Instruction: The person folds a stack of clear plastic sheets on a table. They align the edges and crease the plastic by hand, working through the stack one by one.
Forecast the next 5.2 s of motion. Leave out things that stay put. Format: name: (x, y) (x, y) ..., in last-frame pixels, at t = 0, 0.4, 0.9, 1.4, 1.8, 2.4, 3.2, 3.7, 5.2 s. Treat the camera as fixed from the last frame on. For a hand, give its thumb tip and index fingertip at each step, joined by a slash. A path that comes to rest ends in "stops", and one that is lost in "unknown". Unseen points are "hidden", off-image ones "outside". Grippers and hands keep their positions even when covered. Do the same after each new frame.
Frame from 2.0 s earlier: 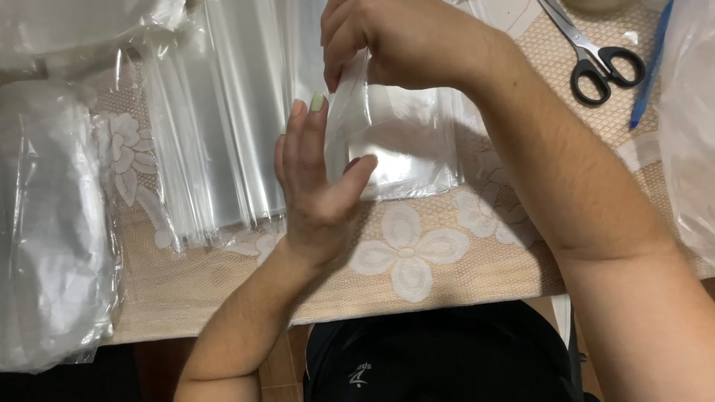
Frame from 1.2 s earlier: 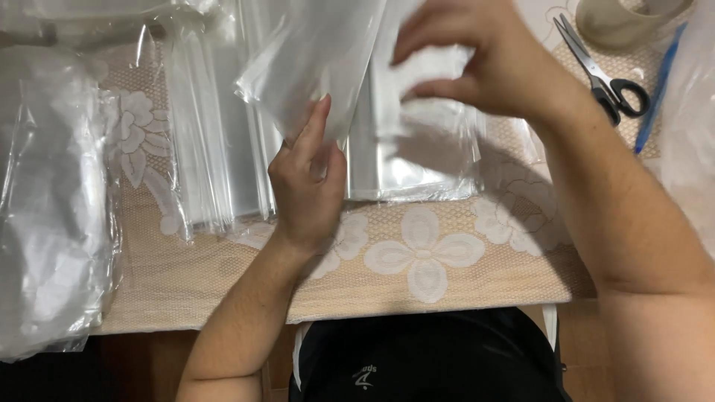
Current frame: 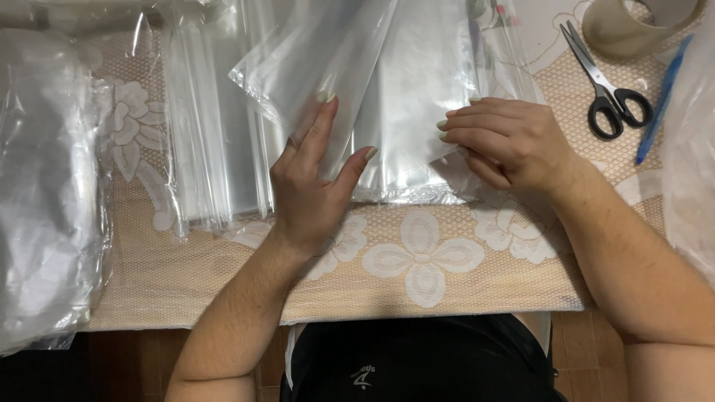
stack of clear plastic sheets: (357, 78) (367, 75) (377, 77) (392, 74) (399, 78) (408, 79) (411, 84) stops
left hand: (370, 152)/(333, 101) (406, 193)/(347, 110) (403, 169)/(372, 124) (384, 148)/(377, 142) (350, 153)/(392, 123) (427, 188)/(392, 158) (401, 166)/(390, 164) (390, 156)/(388, 156) (373, 166)/(371, 112)
right hand: (456, 149)/(444, 141) (462, 139)/(448, 141) (451, 138)/(447, 138) (468, 146)/(467, 120) (450, 168)/(428, 154) (444, 153)/(435, 151) (452, 127)/(448, 127) (449, 120)/(473, 104) (460, 117)/(465, 93)

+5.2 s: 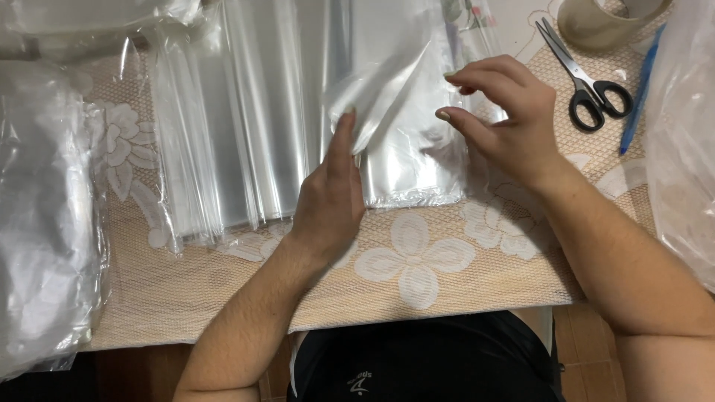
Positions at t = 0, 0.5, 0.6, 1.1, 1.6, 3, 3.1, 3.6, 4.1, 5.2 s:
stack of clear plastic sheets: (389, 89) (390, 91) (386, 89) (373, 86) (382, 82) (362, 127) (363, 124) (380, 116) (388, 85) (393, 91)
left hand: (357, 172)/(347, 121) (363, 171)/(368, 130) (360, 167)/(362, 124) (372, 163)/(351, 120) (386, 175)/(363, 140) (371, 170)/(328, 153) (356, 167)/(325, 151) (354, 173)/(365, 157) (350, 170)/(361, 122) (380, 178)/(375, 171)
right hand: (437, 120)/(440, 96) (431, 163)/(417, 157) (421, 164)/(403, 153) (401, 142)/(397, 141) (421, 123)/(401, 127) (331, 102)/(334, 102) (331, 95)/(334, 95) (366, 79)/(350, 77) (405, 205)/(394, 156) (404, 195)/(398, 188)

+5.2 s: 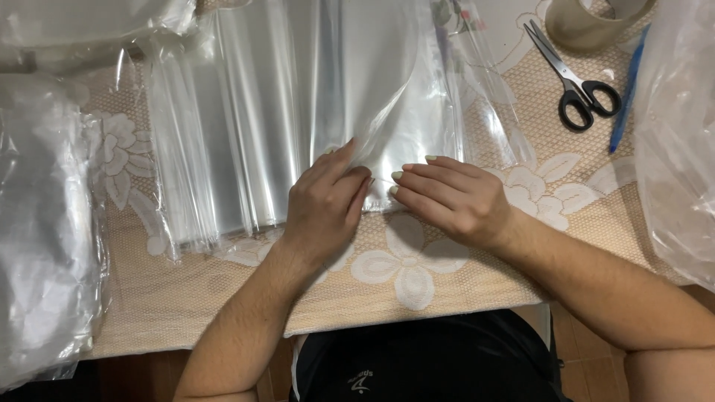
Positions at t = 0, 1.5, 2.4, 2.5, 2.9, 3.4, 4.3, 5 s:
stack of clear plastic sheets: (385, 95) (375, 95) (378, 97) (383, 98) (381, 102) (369, 102) (362, 101) (372, 96)
left hand: (374, 181)/(370, 174) (364, 175)/(354, 166) (386, 189)/(361, 144) (384, 190)/(364, 156) (362, 176)/(361, 172) (340, 159)/(343, 163) (321, 159)/(326, 150) (371, 181)/(363, 158)
right hand: (398, 198)/(393, 190) (408, 130)/(402, 132) (421, 152)/(400, 138) (422, 138)/(407, 132) (421, 131)/(423, 116) (430, 144)/(430, 140) (421, 165)/(410, 161) (416, 127)/(407, 127)

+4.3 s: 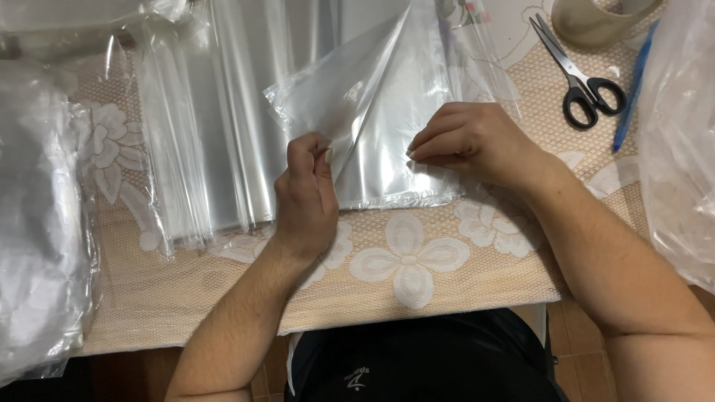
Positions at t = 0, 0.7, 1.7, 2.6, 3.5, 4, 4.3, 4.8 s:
stack of clear plastic sheets: (363, 95) (374, 90) (374, 97) (386, 104) (375, 98) (362, 87) (345, 82) (372, 90)
left hand: (320, 155)/(325, 146) (372, 178)/(364, 155) (330, 172)/(356, 140) (374, 178)/(363, 180) (367, 162)/(346, 168) (321, 139)/(334, 141) (282, 137)/(302, 142) (383, 177)/(362, 144)
right hand: (422, 162)/(411, 159) (419, 123)/(410, 123) (443, 172)/(419, 164) (436, 133)/(432, 131) (434, 165)/(421, 146) (413, 173)/(388, 154) (420, 172)/(387, 155) (418, 169)/(384, 114)

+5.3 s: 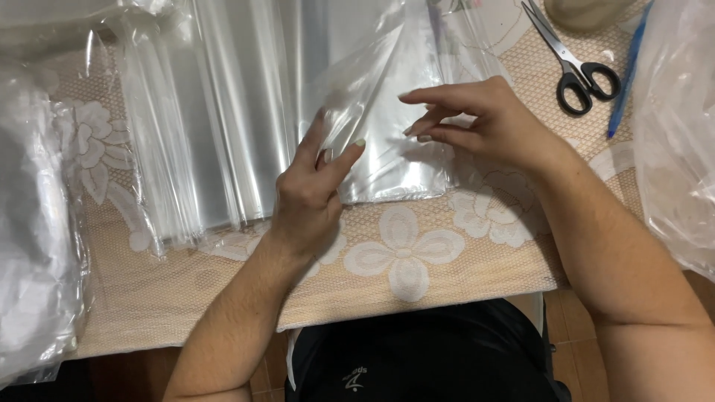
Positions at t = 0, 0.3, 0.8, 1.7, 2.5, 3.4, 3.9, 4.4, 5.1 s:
stack of clear plastic sheets: (366, 87) (375, 89) (351, 79) (376, 93) (386, 99) (377, 112) (385, 107) (385, 96) (323, 99)
left hand: (337, 161)/(358, 134) (369, 170)/(361, 143) (316, 140)/(316, 148) (340, 171)/(364, 131) (367, 180)/(379, 136) (396, 185)/(401, 183) (394, 163)/(392, 149) (375, 132)/(371, 127) (427, 167)/(377, 102)
right hand: (423, 139)/(406, 96) (418, 111)/(427, 117) (426, 171)/(403, 152) (418, 112)/(408, 115) (395, 123)/(384, 22) (388, 98)/(375, 95) (379, 99)/(370, 93) (371, 107)/(365, 85) (302, 68)/(294, 67)

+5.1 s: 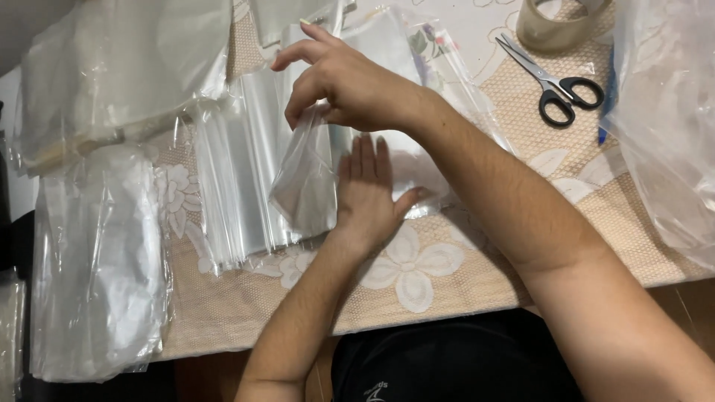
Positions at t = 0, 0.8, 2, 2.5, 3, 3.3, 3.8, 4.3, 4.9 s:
stack of clear plastic sheets: (318, 145) (321, 144) (320, 151) (328, 149) stops
left hand: (425, 190)/(377, 140) (383, 205)/(383, 204) (416, 214)/(383, 168) (376, 220)/(389, 215) (367, 200)/(368, 195) (351, 192)/(351, 192) (384, 201)/(387, 205) (404, 197)/(370, 150) (417, 198)/(395, 167)
right hand: (301, 125)/(294, 126) (313, 124)/(301, 120) (313, 142)/(314, 139) (318, 139)/(311, 135) stops

